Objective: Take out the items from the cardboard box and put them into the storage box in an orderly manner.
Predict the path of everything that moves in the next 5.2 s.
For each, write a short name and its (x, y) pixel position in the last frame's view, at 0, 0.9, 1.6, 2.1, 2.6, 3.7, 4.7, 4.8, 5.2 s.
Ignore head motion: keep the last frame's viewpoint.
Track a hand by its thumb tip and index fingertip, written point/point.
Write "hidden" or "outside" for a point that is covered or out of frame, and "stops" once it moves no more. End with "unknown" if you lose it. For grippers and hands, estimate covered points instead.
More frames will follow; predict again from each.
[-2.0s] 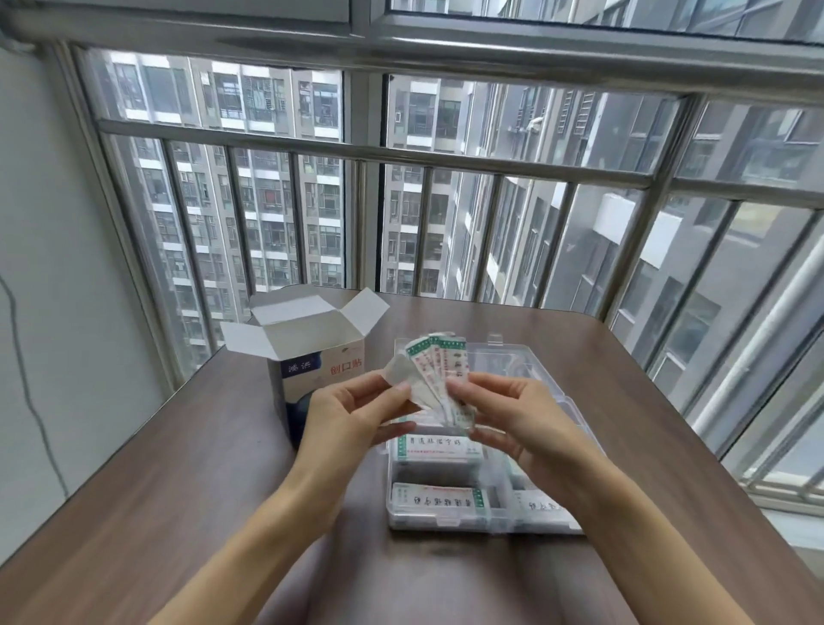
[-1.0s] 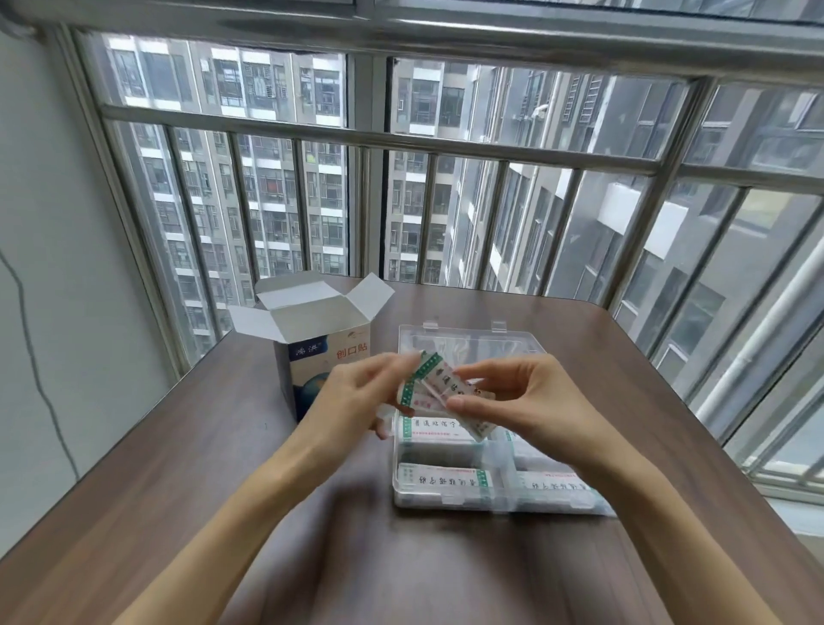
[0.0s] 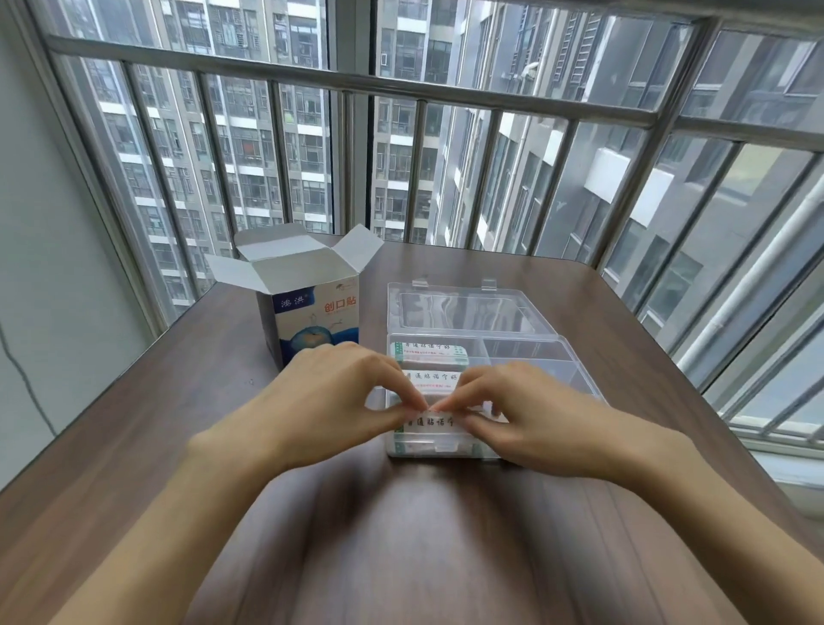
blue and white cardboard bandage box: (310, 313) (310, 313) (310, 313) (307, 314) (310, 293) (319, 337) stops
bunch of wrapped adhesive bandages: hidden hidden hidden hidden (305, 300) (336, 236) (446, 335) (441, 346) (434, 355)
left hand: (432, 410)/(439, 405) (427, 448)/(442, 403) (428, 449)/(429, 412) (261, 248)/(239, 252) (267, 255)/(246, 258) (221, 238)/(232, 261) (455, 335)/(469, 356) (444, 338)/(457, 355) (448, 338)/(455, 348)
right hand: (449, 409)/(416, 407) (489, 402)/(507, 423) (466, 420)/(508, 424) (350, 291)/(336, 255) (358, 326)/(362, 332) (346, 259)/(332, 237) (464, 351)/(450, 356) (457, 351)/(442, 367) (456, 351)/(450, 376)

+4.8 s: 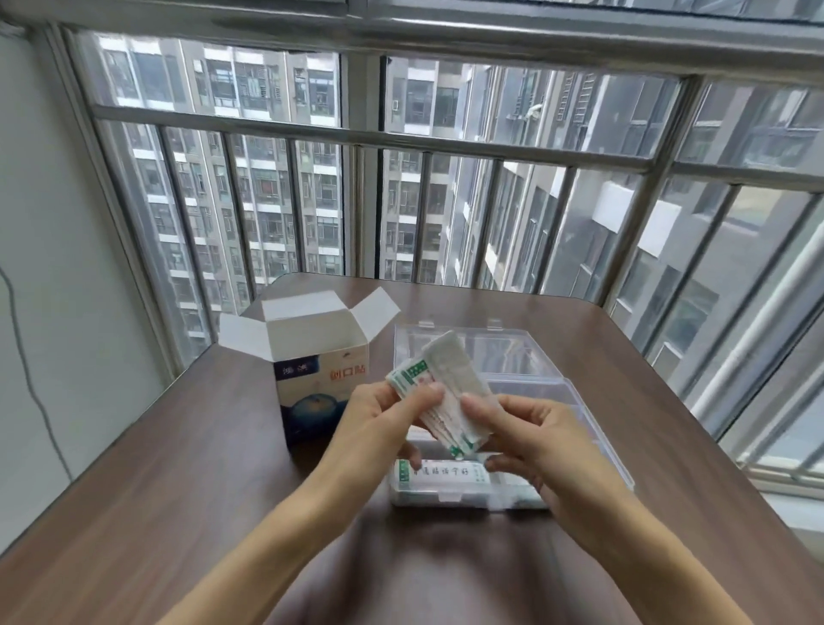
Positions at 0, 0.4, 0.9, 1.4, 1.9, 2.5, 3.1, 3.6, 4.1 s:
bunch of wrapped adhesive bandages: (442, 396) (436, 405) (427, 411) (437, 406) (497, 363) (541, 347) (547, 415) (535, 435) (538, 440)
left hand: (445, 387)/(458, 405) (448, 388)/(456, 397) (452, 382)/(459, 403) (450, 384)/(459, 387) (486, 356)/(510, 350) (535, 352)/(537, 342) (506, 375)/(507, 361) (518, 412)/(528, 407) (530, 421)/(518, 422)
right hand: (457, 401)/(444, 416) (456, 401)/(451, 425) (459, 408)/(463, 410) (482, 390)/(468, 368) (502, 374)/(500, 366) (549, 354)/(553, 332) (566, 406)/(535, 398) (546, 428)/(534, 428) (540, 436)/(525, 428)

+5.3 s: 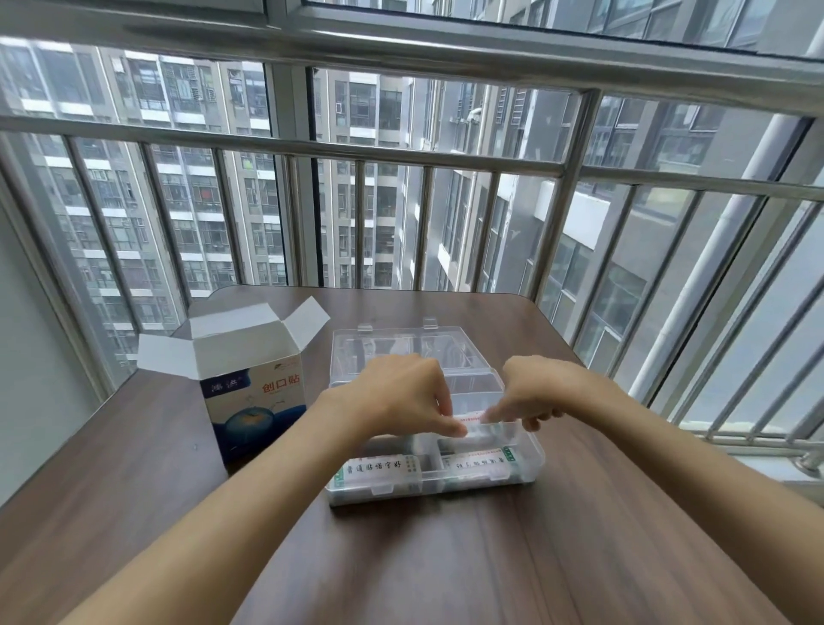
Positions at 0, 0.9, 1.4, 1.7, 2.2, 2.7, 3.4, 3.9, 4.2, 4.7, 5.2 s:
blue and white cardboard bandage box: (254, 396) (254, 396) (234, 346) (245, 374) (233, 373) (225, 363) (237, 364) stops
bunch of wrapped adhesive bandages: hidden hidden (221, 354) (215, 370) (209, 386) (234, 340) (309, 323) (421, 307) (415, 323) (472, 389) (463, 417)
left hand: (470, 428)/(448, 419) (327, 310)/(327, 308) (203, 343)/(162, 314) (207, 349)/(203, 341) (193, 342)/(188, 342) (152, 335)/(168, 335) (314, 316)/(318, 308) (392, 301)/(401, 308) (389, 319)/(417, 328) (449, 391)/(452, 368) (447, 399)/(454, 403)
right hand: (481, 417)/(514, 419) (402, 346)/(395, 341) (275, 391)/(277, 393) (280, 395)/(259, 394) (266, 408)/(271, 404) (265, 356)/(257, 337) (332, 341)/(319, 338) (434, 316)/(418, 316) (420, 337)/(413, 339) (483, 396)/(470, 384) (465, 413)/(453, 409)

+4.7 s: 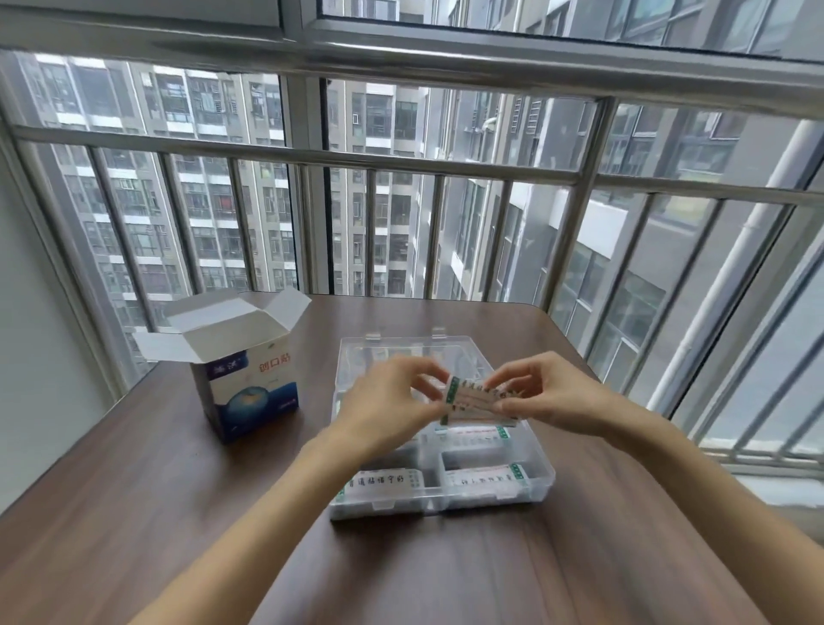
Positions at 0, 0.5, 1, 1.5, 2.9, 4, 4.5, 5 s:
blue and white cardboard bandage box: (245, 374) (245, 374) (245, 374) (245, 374) (247, 371) (208, 379) stops
bunch of wrapped adhesive bandages: (478, 402) (468, 431) (477, 433) (471, 435) (424, 440) stops
bunch of wrapped adhesive bandages: hidden hidden hidden hidden (213, 387) (273, 347) (382, 374) (403, 359)
left hand: (454, 403)/(458, 380) (453, 412)/(461, 416) (459, 430)/(459, 425) (458, 428)/(456, 415) (195, 374)/(191, 342) (104, 321)/(87, 310) (390, 369)/(393, 361) (386, 382)/(404, 355)
right hand: (491, 409)/(477, 396) (471, 427)/(459, 422) (498, 432)/(530, 436) (483, 425)/(515, 428) (249, 381)/(235, 386) (279, 374)/(269, 363) (398, 381)/(391, 379) (436, 381)/(404, 381)

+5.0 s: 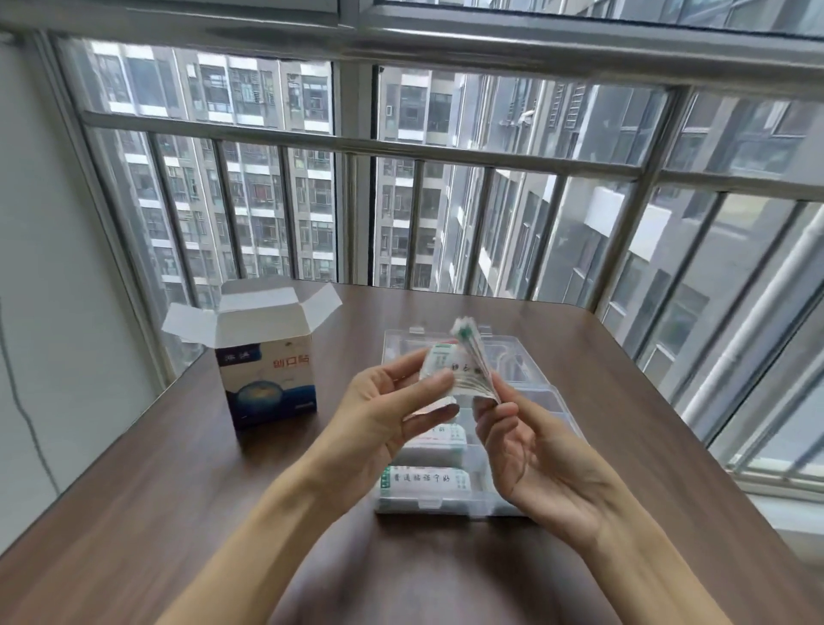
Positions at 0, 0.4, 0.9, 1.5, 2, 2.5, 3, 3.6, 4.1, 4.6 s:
bunch of wrapped adhesive bandages: (472, 358) (474, 355) (467, 364) (482, 377) (484, 381) (485, 378) (485, 379) (487, 383) (543, 350) (509, 400)
small bunch of wrapped adhesive bandages: hidden hidden hidden (437, 369) (447, 377) (445, 383) (441, 386) (441, 381) (418, 352) (404, 355)
left hand: (453, 382)/(470, 354) (450, 388)/(462, 345) (462, 375)/(471, 356) (454, 371)/(470, 372) (444, 383)/(481, 391) (469, 383)/(477, 383) (476, 385)/(480, 388) (472, 375)/(480, 387) (416, 331)/(431, 348) (401, 335)/(414, 350)
right hand: (516, 385)/(470, 381) (517, 385)/(478, 387) (485, 373)/(475, 374) (470, 382)/(457, 371) (477, 387)/(468, 385) (481, 383)/(478, 372) (485, 382)/(477, 369) (480, 384)/(462, 378) (551, 356)/(527, 348) (524, 393)/(509, 405)

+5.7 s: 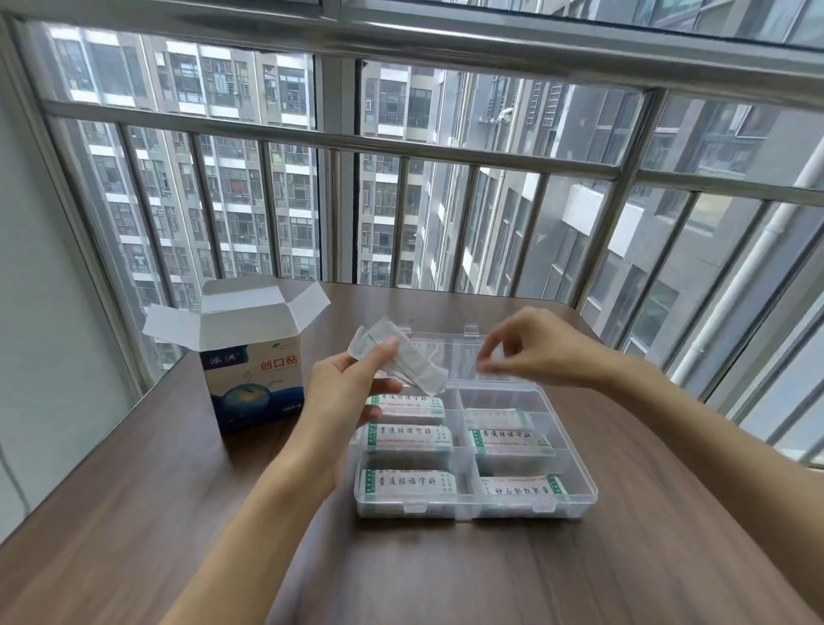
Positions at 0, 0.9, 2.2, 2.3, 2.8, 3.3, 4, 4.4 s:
small bunch of wrapped adhesive bandages: (400, 358) (502, 366) (496, 412) (496, 414) (502, 415) (504, 416) (498, 418) hidden
left hand: (399, 339)/(402, 353) (482, 368)/(498, 366) (481, 402)/(485, 402) (482, 402)/(483, 403) (479, 401)/(476, 402) (478, 399)/(480, 402) (480, 371)/(482, 373) (208, 306)/(209, 279)
right hand: (468, 365)/(473, 364) (539, 351)/(512, 326) (503, 405)/(493, 404) (503, 408)/(493, 406) (540, 400)/(538, 400) (539, 416)/(558, 411) (502, 388)/(508, 385) (302, 340)/(279, 266)

